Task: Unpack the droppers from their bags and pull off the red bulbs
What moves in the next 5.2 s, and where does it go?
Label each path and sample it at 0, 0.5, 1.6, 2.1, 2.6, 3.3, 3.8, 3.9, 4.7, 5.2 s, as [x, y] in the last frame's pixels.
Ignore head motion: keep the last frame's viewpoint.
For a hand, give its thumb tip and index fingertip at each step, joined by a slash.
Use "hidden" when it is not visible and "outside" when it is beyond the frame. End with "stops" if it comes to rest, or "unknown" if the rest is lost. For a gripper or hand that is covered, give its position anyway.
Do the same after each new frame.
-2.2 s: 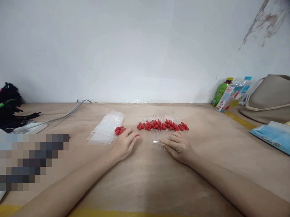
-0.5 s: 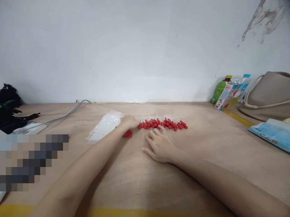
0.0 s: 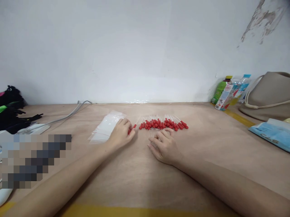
red rubber bulb: [134, 127] [147, 143] [146, 147] [146, 149] [144, 153] [115, 121] [113, 124] [116, 127] [116, 128] [115, 129]
clear glass dropper tube: [138, 121] [156, 143] [154, 147] [154, 149] [153, 152] [158, 140] [152, 133] [150, 135] hidden hidden
left hand: [134, 128]/[132, 131] [143, 147]/[143, 148] [147, 149]/[149, 149] [147, 150]/[148, 150] [145, 154]/[147, 153] [116, 123]/[119, 119] [117, 123]/[115, 121] [119, 123]/[117, 124] [124, 124]/[123, 124] [141, 125]/[140, 124]
right hand: [150, 144]/[150, 141] [155, 148]/[152, 138] [154, 150]/[150, 151] [156, 151]/[151, 150] [158, 154]/[152, 152] [160, 145]/[155, 140] [152, 134]/[150, 136] [151, 136]/[150, 139] [145, 144]/[149, 142] [153, 145]/[153, 147]

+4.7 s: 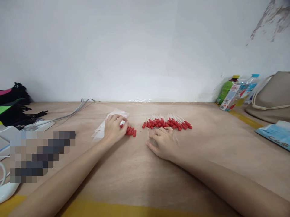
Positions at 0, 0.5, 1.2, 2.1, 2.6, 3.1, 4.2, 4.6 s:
red rubber bulb: [144, 125] [144, 124] [147, 118] [147, 142] [148, 143] [147, 146] [115, 116] [113, 121]
clear glass dropper tube: [145, 119] [146, 118] [150, 114] [155, 143] [155, 144] [155, 147] [161, 133] [155, 133]
left hand: [127, 122]/[126, 122] [143, 124]/[143, 122] [147, 114]/[146, 120] [147, 145]/[148, 141] [149, 145]/[151, 142] [148, 148]/[150, 148] [115, 118]/[117, 114] [117, 121]/[113, 120]
right hand: [148, 143]/[151, 141] [156, 144]/[156, 146] [158, 143]/[156, 144] [154, 144]/[149, 140] [154, 146]/[148, 142] [157, 149]/[151, 148] [164, 135]/[158, 130] [155, 131]/[153, 131]

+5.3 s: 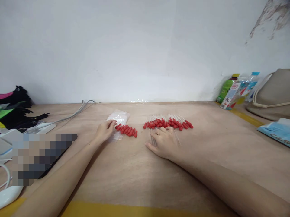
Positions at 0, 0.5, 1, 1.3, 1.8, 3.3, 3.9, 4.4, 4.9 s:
red rubber bulb: [145, 126] [145, 126] [145, 125] [142, 121] [148, 140] [151, 146] [151, 147] [150, 149] [143, 145]
clear glass dropper tube: hidden [147, 119] [147, 118] [148, 113] [159, 140] [158, 146] [159, 147] [158, 149] [161, 144]
left hand: [115, 122]/[117, 122] [131, 127]/[131, 127] [146, 126]/[143, 128] [140, 125]/[138, 125] [143, 142]/[144, 140] [152, 147]/[154, 147] [151, 148]/[152, 150] [150, 149]/[153, 149] [144, 145]/[146, 146]
right hand: [147, 143]/[153, 139] [156, 140]/[158, 140] [162, 142]/[161, 144] [163, 140]/[160, 134] [159, 142]/[154, 136] [159, 148]/[154, 148] [160, 149]/[155, 147] [163, 150]/[156, 147] [166, 146]/[159, 144]

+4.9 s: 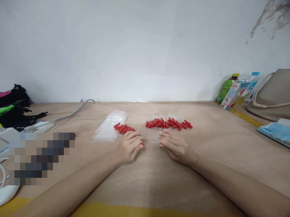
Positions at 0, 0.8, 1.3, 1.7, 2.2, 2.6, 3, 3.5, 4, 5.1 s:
red rubber bulb: [141, 145] [115, 119] [119, 124] [118, 125] hidden hidden hidden hidden hidden hidden
clear glass dropper tube: [159, 143] [150, 132] [147, 137] hidden hidden hidden hidden hidden hidden hidden
red rubber bulb: [147, 125] [147, 125] [147, 125] [147, 125] [147, 124] [146, 120] [143, 134] [147, 142] [149, 144] [149, 149]
clear glass dropper tube: hidden hidden hidden [149, 117] [148, 117] [149, 114] [153, 133] [158, 144] [157, 144] [158, 149]
left hand: [142, 145]/[144, 146] [114, 120]/[111, 118] [120, 123]/[118, 122] [117, 119]/[117, 120] [146, 123]/[143, 125] [147, 120]/[143, 124] [138, 137]/[141, 136] [143, 145]/[146, 144] [151, 146]/[153, 142] [151, 150]/[152, 151]
right hand: [165, 146]/[158, 143] [150, 133]/[150, 134] [140, 141]/[147, 138] [144, 141]/[151, 139] [164, 143]/[163, 145] [165, 142]/[164, 143] [164, 142]/[161, 128] [159, 149]/[155, 139] [159, 148]/[153, 141] [161, 152]/[154, 149]

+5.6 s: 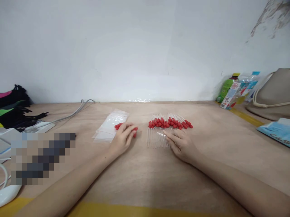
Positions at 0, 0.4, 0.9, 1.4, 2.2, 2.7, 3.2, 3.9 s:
red rubber bulb: [135, 129] [117, 118] [118, 125] hidden hidden hidden hidden hidden
clear glass dropper tube: [163, 135] [149, 131] [145, 137] hidden hidden hidden hidden hidden
red rubber bulb: [150, 125] [150, 125] [150, 125] [150, 125] [146, 119] [149, 138] [151, 142] [151, 144]
clear glass dropper tube: hidden hidden hidden [152, 117] [150, 113] [159, 138] [159, 143] [158, 145]
left hand: [134, 132]/[138, 128] [118, 120]/[116, 117] [120, 122]/[119, 123] [130, 126]/[130, 125] [146, 119]/[143, 121] [144, 140]/[146, 138] [153, 144]/[154, 142] [152, 145]/[153, 145]
right hand: [170, 139]/[163, 133] [150, 130]/[146, 129] [139, 146]/[141, 138] [157, 143]/[156, 141] [165, 138]/[162, 136] [159, 143]/[156, 130] [159, 144]/[153, 140] [160, 147]/[154, 146]

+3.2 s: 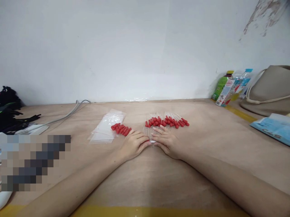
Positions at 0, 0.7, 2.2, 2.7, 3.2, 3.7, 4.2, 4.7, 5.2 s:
red rubber bulb: [148, 142] [147, 143] [112, 123] [113, 125] hidden hidden hidden hidden hidden
clear glass dropper tube: [155, 142] [155, 144] [145, 135] hidden hidden hidden hidden hidden hidden
red rubber bulb: [146, 124] [146, 124] [146, 124] [146, 124] [146, 124] [142, 118] [143, 139] [147, 142] [149, 144]
clear glass dropper tube: hidden hidden hidden [147, 117] [147, 117] [145, 112] [155, 139] [155, 142] [156, 144]
left hand: [150, 143]/[151, 141] [149, 144]/[150, 144] [114, 120]/[114, 124] [113, 119]/[114, 122] [145, 124]/[141, 125] [141, 121]/[138, 124] [138, 143]/[141, 140] [150, 144]/[151, 140] [150, 146]/[152, 144]
right hand: [156, 143]/[150, 139] [157, 146]/[151, 145] [140, 144]/[146, 140] [148, 137]/[151, 134] [164, 137]/[164, 137] [165, 136]/[163, 133] [158, 145]/[153, 133] [158, 143]/[153, 141] [157, 147]/[152, 145]

